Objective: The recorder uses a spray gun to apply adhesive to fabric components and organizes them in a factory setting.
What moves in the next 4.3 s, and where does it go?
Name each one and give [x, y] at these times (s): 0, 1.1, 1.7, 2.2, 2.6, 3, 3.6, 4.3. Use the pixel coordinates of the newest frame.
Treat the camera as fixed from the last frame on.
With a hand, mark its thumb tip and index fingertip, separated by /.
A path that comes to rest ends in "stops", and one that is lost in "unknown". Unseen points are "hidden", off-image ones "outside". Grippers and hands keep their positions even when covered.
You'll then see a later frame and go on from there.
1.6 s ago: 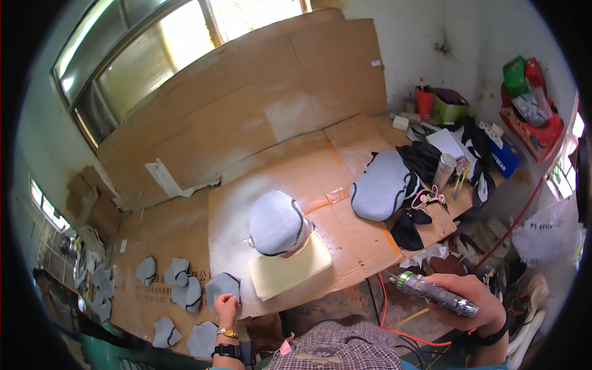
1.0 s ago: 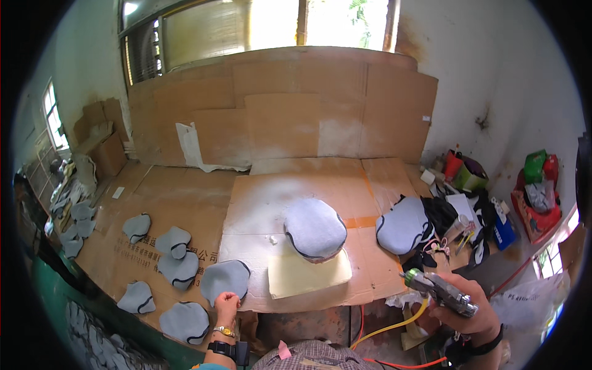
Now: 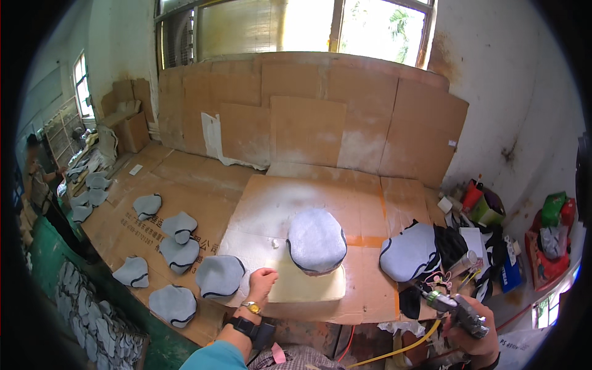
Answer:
metal spray gun: [457, 312] [407, 317] [328, 316] [279, 321] [276, 323] [267, 319] [291, 327] [416, 292]
gray fabric piece with black trim: [316, 239] [300, 239] [133, 271] [136, 246] [137, 229] [142, 234] stops
left hand: [277, 274]/[276, 273] [270, 231]/[267, 235] [118, 270]/[120, 274] [116, 237]/[118, 240] [132, 231]/[135, 235] [155, 252]/[159, 256] [170, 266]/[172, 266] [163, 280]/[170, 281]
right hand: [450, 334]/[456, 300] [403, 329]/[405, 306] [327, 329]/[323, 317] [275, 333]/[277, 311] [267, 334]/[276, 314] [254, 331]/[272, 309] [282, 340]/[296, 313] [407, 308]/[412, 280]

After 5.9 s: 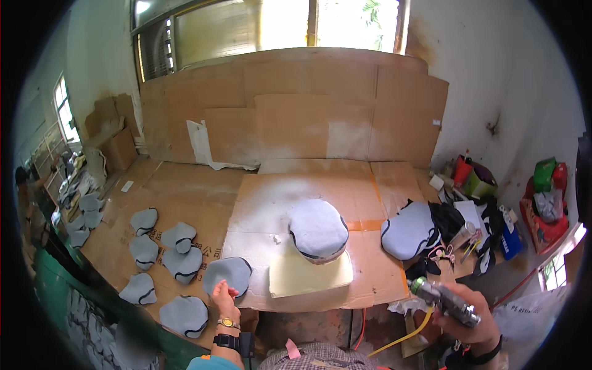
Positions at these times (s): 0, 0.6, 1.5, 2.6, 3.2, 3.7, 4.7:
metal spray gun: [445, 301] [447, 300] [462, 274] [355, 299] [316, 312] [329, 323] [379, 267]
gray fabric piece with black trim: [318, 228] [318, 228] [313, 229] [140, 300] [151, 309] [157, 308] [157, 308]
left hand: [223, 283]/[225, 281] [234, 289]/[234, 286] [300, 254]/[296, 257] [132, 302]/[134, 305] [164, 314]/[171, 316] [176, 301]/[177, 301] [166, 304]/[170, 303]
right hand: [439, 319]/[441, 289] [445, 321]/[442, 286] [462, 294]/[457, 266] [359, 313]/[353, 301] [315, 326]/[312, 307] [319, 338]/[327, 312] [372, 284]/[372, 253]

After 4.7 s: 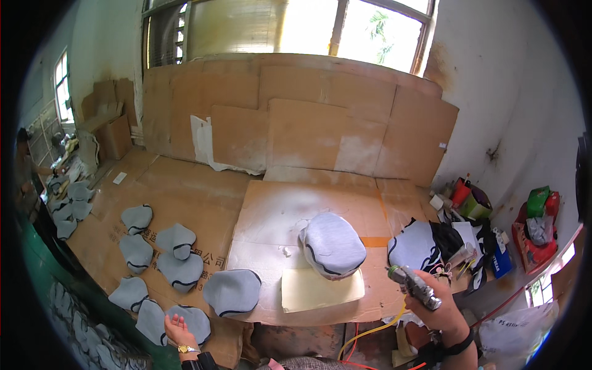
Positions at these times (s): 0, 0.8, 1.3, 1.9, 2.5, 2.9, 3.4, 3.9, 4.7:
metal spray gun: [415, 287] [472, 311] [460, 337] [460, 304] [470, 299] [466, 294] [469, 298] [420, 298] [388, 284]
gray fabric piece with black trim: [333, 242] [333, 242] [333, 242] [333, 242] [333, 242] [333, 242] [333, 243] [341, 242] [149, 336]
left hand: [165, 316]/[168, 314] [214, 273]/[219, 272] [246, 274]/[253, 277] [236, 288]/[238, 288] [243, 291]/[243, 290] [293, 281]/[291, 278] [323, 269]/[319, 273] [325, 255]/[324, 259] [146, 356]/[148, 360]
right hand: [408, 301]/[410, 274] [465, 325]/[469, 301] [454, 352]/[454, 328] [453, 321]/[454, 295] [465, 319]/[465, 293] [461, 317]/[463, 288] [464, 314]/[464, 288] [413, 307]/[418, 290] [309, 323]/[307, 318]

